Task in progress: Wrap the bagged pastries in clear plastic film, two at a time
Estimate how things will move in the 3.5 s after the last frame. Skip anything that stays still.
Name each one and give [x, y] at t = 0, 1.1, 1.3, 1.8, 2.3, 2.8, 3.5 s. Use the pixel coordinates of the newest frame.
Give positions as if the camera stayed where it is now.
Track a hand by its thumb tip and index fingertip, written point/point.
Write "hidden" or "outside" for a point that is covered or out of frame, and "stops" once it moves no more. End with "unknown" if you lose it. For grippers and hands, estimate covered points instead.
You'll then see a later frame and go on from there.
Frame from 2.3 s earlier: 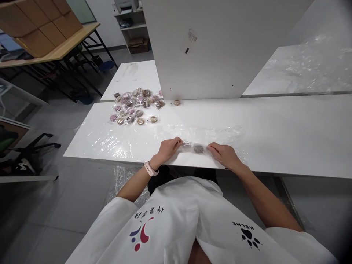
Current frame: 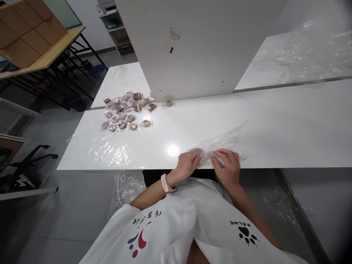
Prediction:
clear plastic film sheet: [212, 150] [195, 157] [192, 155] [189, 157] [187, 156] [187, 155] [200, 135]
left hand: [199, 157]/[201, 163] [192, 159]/[187, 158] [192, 154]/[187, 154] [193, 163]/[191, 166] [186, 174]/[184, 156] [183, 165]/[187, 162] [177, 145]/[175, 139]
right hand: [216, 157]/[212, 155] [200, 172]/[187, 168] [200, 170]/[187, 165] [197, 169]/[186, 165] [188, 159]/[185, 155] [190, 163]/[181, 148] [204, 134]/[208, 129]

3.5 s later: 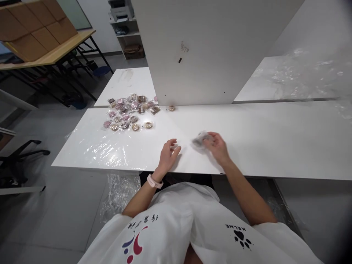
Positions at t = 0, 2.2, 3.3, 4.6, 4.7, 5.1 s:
clear plastic film sheet: [201, 140] [242, 95] hidden hidden hidden hidden
clear plastic film sheet: hidden [268, 123] [189, 137] [196, 138] stops
left hand: [179, 148]/[177, 142] [172, 157]/[177, 146] [140, 129]/[136, 134] [154, 131]/[160, 124] [154, 128]/[159, 125] [136, 131]/[137, 127]
right hand: [206, 138]/[209, 134] [257, 131]/[257, 136] [230, 149]/[230, 137] [178, 146]/[176, 137] stops

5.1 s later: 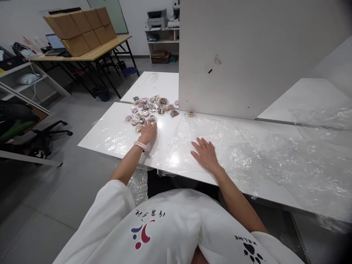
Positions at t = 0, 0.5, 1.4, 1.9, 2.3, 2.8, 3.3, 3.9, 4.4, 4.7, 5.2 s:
clear plastic film sheet: [199, 143] [199, 143] [199, 143] [199, 143] [199, 143] [199, 143] [199, 143] [214, 149] [211, 146] stops
bagged golden round pastry: hidden hidden [207, 155] [208, 157] [208, 157] [208, 157] [206, 158] [218, 166] [218, 166] [218, 166] [217, 163]
bagged golden round pastry: [139, 128] hidden hidden [199, 159] [199, 158] [196, 161] stops
loose bunch of clear film: [294, 161] [294, 161] [317, 170] [316, 166] [336, 173] [337, 168] stops
left hand: [154, 128]/[155, 126] [145, 127]/[146, 124] [204, 174]/[206, 153] [196, 181]/[203, 160] [196, 181]/[203, 161] [187, 175]/[196, 163] [175, 171]/[177, 171] [173, 172]/[175, 172] [172, 148]/[167, 153] [168, 147]/[171, 142] [190, 157]/[192, 156]
right hand: [193, 151]/[192, 143] [193, 151]/[193, 143] [251, 163]/[256, 157] [323, 178]/[323, 165] [275, 155]/[281, 152] [209, 183]/[204, 174] [207, 162]/[200, 155] [226, 190]/[221, 183] [236, 164]/[237, 168] [238, 165]/[233, 158] [222, 166]/[216, 160]

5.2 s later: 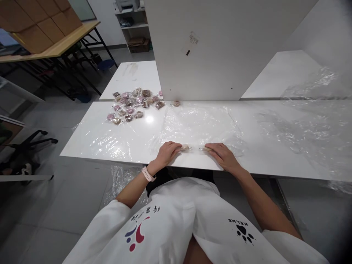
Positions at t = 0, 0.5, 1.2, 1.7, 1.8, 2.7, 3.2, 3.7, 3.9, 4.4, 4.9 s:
clear plastic film sheet: [199, 132] [199, 133] [198, 138] [201, 139] [202, 138] [212, 138] [205, 137] [197, 136] [198, 138] [188, 132] [215, 118]
bagged golden round pastry: [185, 148] [187, 146] [187, 148] [186, 142] [186, 141] hidden hidden hidden hidden hidden hidden
left hand: [180, 148]/[182, 146] [184, 150]/[186, 144] [184, 152]/[187, 147] [174, 132]/[172, 126] [161, 135]/[154, 129] [192, 147]/[193, 138] [192, 143]/[195, 144] [189, 147]/[196, 139] [190, 143]/[192, 139] [185, 129]/[184, 127] [176, 152]/[175, 143]
right hand: [211, 151]/[205, 146] [208, 153]/[206, 144] [207, 154]/[203, 146] [205, 140]/[201, 134] [195, 149]/[191, 141] [202, 156]/[197, 153] [214, 139]/[215, 139] [201, 151]/[195, 143] [203, 145]/[198, 141] [190, 143]/[186, 134] unknown

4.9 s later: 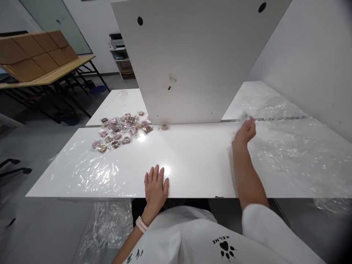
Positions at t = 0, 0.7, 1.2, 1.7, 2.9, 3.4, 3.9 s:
clear plastic film sheet: [201, 142] [230, 123] [230, 123] [230, 123] hidden hidden hidden
clear plastic film sheet: hidden [277, 152] [278, 159] [204, 171] [198, 175] [197, 171] [196, 171]
loose bunch of clear film: [303, 154] [308, 154] [314, 171] [212, 214] [223, 186] [269, 164] [297, 151]
left hand: [165, 180]/[164, 170] [166, 179]/[165, 169] [166, 180]/[165, 171] [166, 178]/[161, 166] [145, 188]/[153, 177] [154, 181]/[163, 172] [147, 176]/[154, 169]

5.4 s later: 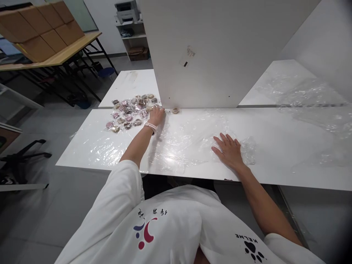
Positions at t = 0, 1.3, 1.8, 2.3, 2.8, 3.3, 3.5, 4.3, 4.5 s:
clear plastic film sheet: [201, 141] [204, 143] [210, 148] [217, 150] [216, 148] [216, 148] [216, 148] [215, 148] [231, 151]
bagged brown square pastry: [158, 111] [200, 160] [200, 160] [200, 160] [201, 165] [207, 166] [216, 156] stops
bagged golden round pastry: [175, 111] [175, 111] [175, 111] [175, 111] [175, 111] [189, 141] [195, 153] stops
left hand: [162, 114]/[164, 111] [186, 175]/[187, 162] [176, 173]/[177, 175] [182, 177]/[183, 172] [201, 181]/[200, 155] unknown
right hand: [214, 148]/[214, 138] [238, 153]/[240, 146] [267, 159]/[271, 165] [284, 170]/[288, 169] [204, 164]/[201, 158] [207, 167]/[204, 161] [216, 160]/[215, 153] [198, 173]/[194, 164] [205, 175]/[202, 168]

